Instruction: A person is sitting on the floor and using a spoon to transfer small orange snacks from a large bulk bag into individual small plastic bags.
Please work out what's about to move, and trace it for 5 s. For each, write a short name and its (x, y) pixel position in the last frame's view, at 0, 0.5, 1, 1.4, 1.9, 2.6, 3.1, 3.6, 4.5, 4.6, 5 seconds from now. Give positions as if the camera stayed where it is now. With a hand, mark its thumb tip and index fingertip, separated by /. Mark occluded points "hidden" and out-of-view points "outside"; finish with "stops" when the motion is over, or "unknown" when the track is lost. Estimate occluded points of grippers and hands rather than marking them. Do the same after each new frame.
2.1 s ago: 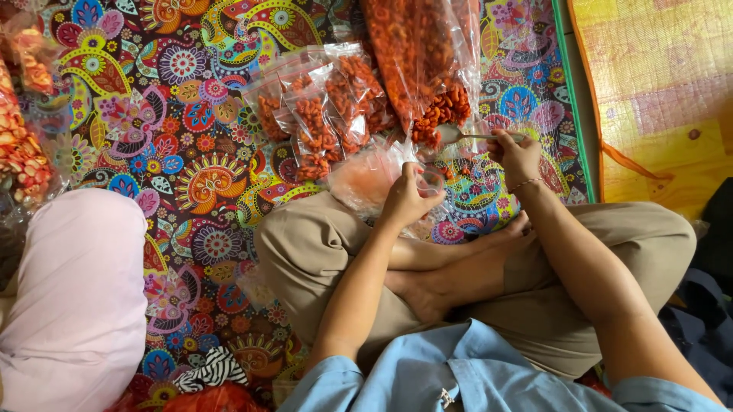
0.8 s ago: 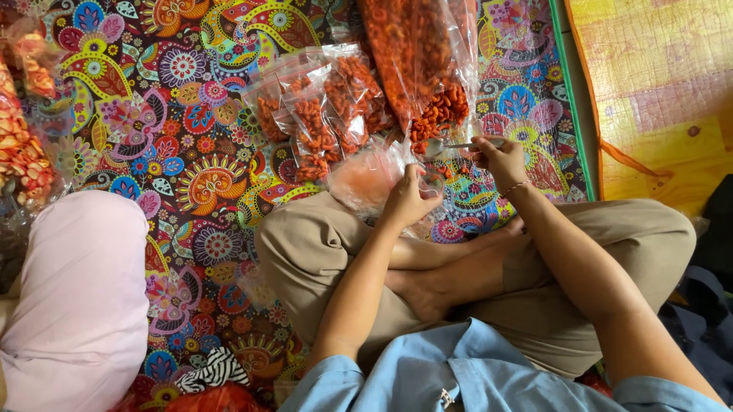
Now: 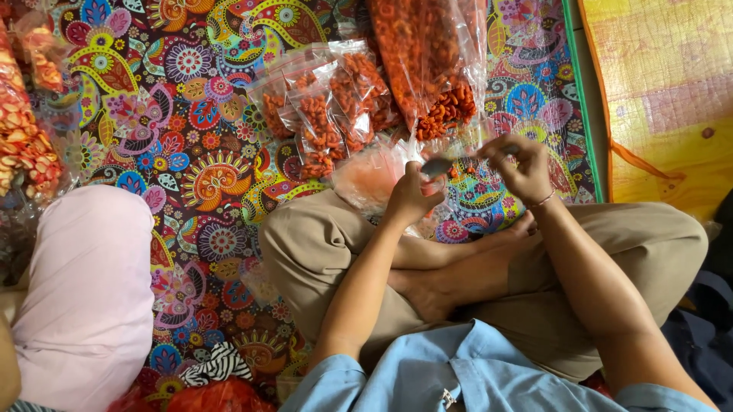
metal spoon: (460, 159) (472, 137) (470, 138) (473, 146) (485, 131) (464, 139) (454, 150) (458, 157) (470, 135) (471, 139) (476, 131)
right hand: (486, 150)/(483, 154) (498, 131)/(495, 133) (498, 132)/(493, 134) (510, 126)/(504, 131) (511, 121)/(507, 126) (486, 136)/(484, 136) (481, 143)/(476, 144) (489, 148)/(485, 153) (502, 127)/(497, 129) (508, 125)/(500, 130) (507, 123)/(501, 126)

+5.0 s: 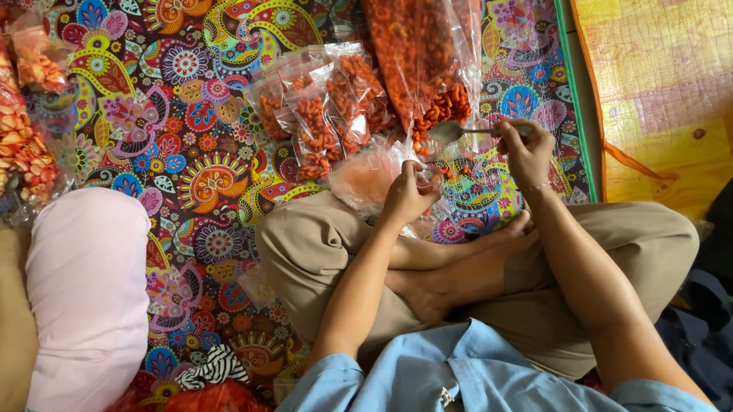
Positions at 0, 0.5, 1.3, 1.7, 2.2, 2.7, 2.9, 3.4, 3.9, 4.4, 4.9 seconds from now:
metal spoon: (473, 130) (454, 146) (462, 140) (455, 155) (470, 143) (479, 135) (471, 131) (476, 131) (475, 139) (474, 125) (477, 125)
right hand: (503, 123)/(497, 126) (479, 140)/(476, 143) (487, 131)/(482, 131) (472, 144)/(467, 146) (503, 127)/(498, 129) (498, 133)/(494, 136) (496, 128)/(490, 130) (509, 128)/(501, 129) (501, 130)/(496, 131) (499, 120)/(494, 123) (512, 114)/(506, 117)

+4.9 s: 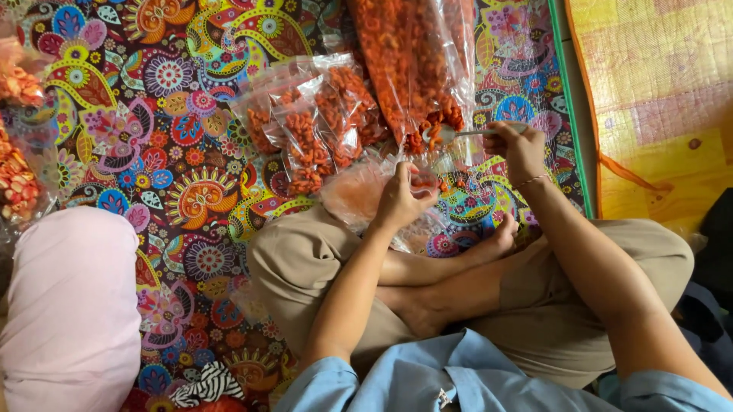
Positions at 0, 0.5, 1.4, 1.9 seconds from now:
metal spoon: (467, 133) (453, 166) (456, 142) (460, 161)
right hand: (500, 122)/(495, 125) (472, 161)/(469, 165) (479, 133)/(474, 135) (479, 157)/(476, 156)

